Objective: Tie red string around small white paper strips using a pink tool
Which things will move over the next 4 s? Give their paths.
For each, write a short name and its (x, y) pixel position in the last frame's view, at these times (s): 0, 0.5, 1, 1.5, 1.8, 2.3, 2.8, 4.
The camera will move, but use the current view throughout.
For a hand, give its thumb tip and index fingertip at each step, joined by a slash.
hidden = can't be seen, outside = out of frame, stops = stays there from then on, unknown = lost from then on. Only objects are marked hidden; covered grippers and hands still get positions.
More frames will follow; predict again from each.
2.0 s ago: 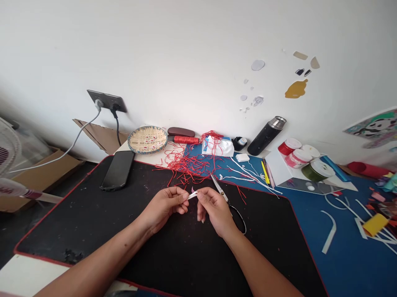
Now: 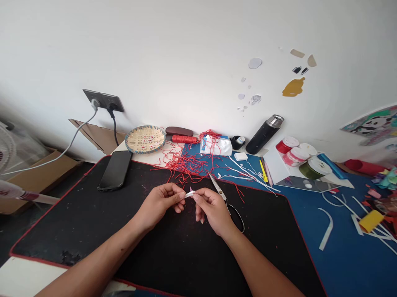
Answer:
left hand: (190, 194)/(185, 198) (186, 190)/(183, 193) (190, 197)/(188, 200) (189, 199)/(189, 204) (195, 203)/(191, 198) (191, 197)/(187, 199) stops

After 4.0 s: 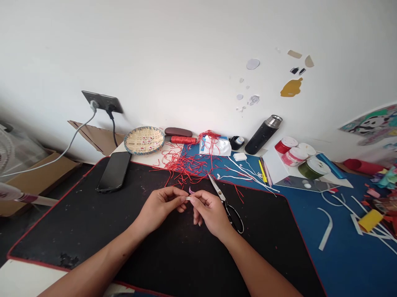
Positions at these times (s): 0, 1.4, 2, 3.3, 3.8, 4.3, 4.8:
left hand: (190, 197)/(189, 199) (182, 200)/(191, 200) (190, 199)/(191, 198) stops
right hand: (190, 196)/(188, 202) (192, 195)/(189, 202) (193, 196)/(190, 202) (191, 200)/(189, 206) (196, 192)/(192, 194) (191, 199)/(191, 206) (191, 199)/(192, 205)

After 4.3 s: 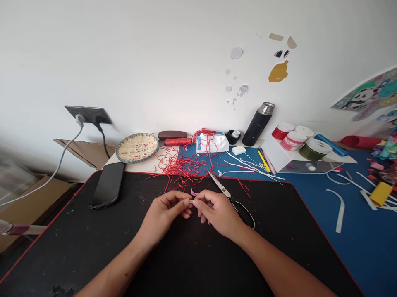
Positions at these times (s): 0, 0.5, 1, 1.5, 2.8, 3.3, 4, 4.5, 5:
small white paper strips: (192, 201) (191, 200) (191, 201) (191, 199) (191, 201) (191, 204) (190, 202) (188, 208) (189, 209)
right hand: (194, 201)/(195, 208) (194, 200)/(196, 207) (193, 201)/(195, 208) (194, 199)/(196, 208) (194, 199)/(194, 207) (192, 202)/(194, 211) (192, 201)/(193, 210) (192, 206)/(191, 215) (192, 207)/(191, 216)

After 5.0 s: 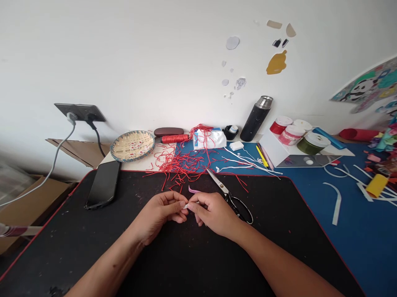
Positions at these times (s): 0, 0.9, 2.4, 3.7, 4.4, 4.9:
small white paper strips: (186, 206) (186, 201) (188, 198) stops
left hand: (189, 203)/(188, 204) (193, 202)/(189, 202) (190, 198)/(186, 198) (189, 197)/(188, 198) stops
right hand: (189, 204)/(189, 213) (189, 200)/(190, 208) (190, 194)/(191, 201) (189, 195)/(188, 200) (234, 173)/(234, 172) (234, 172)/(234, 175)

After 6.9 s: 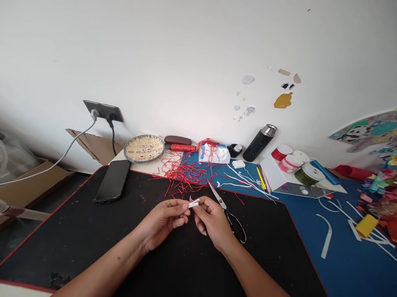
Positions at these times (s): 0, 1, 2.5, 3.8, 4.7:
short piece of red string: (190, 200) (191, 200) (183, 208) (184, 205) (188, 210)
left hand: (191, 207)/(190, 206) (190, 206)/(190, 202) (188, 199)/(184, 200) (190, 206)/(188, 210) (189, 208)/(189, 213)
right hand: (193, 202)/(194, 208) (192, 204)/(192, 210) (182, 221)/(182, 224) (187, 200)/(190, 206) (193, 213)/(192, 220)

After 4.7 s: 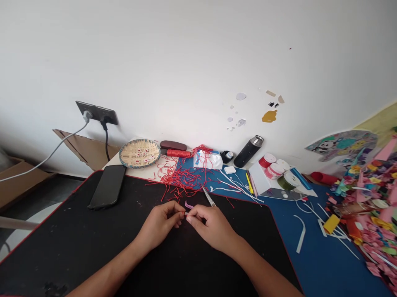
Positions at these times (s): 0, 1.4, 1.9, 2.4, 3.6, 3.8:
left hand: (186, 212)/(185, 217) (183, 208)/(183, 210) (188, 212)/(187, 216) (191, 215)/(187, 217) (191, 219)/(191, 221) (192, 220)/(191, 223)
right hand: (190, 217)/(188, 224) (183, 220)/(183, 227) (191, 212)/(189, 217) (190, 209)/(189, 213) stops

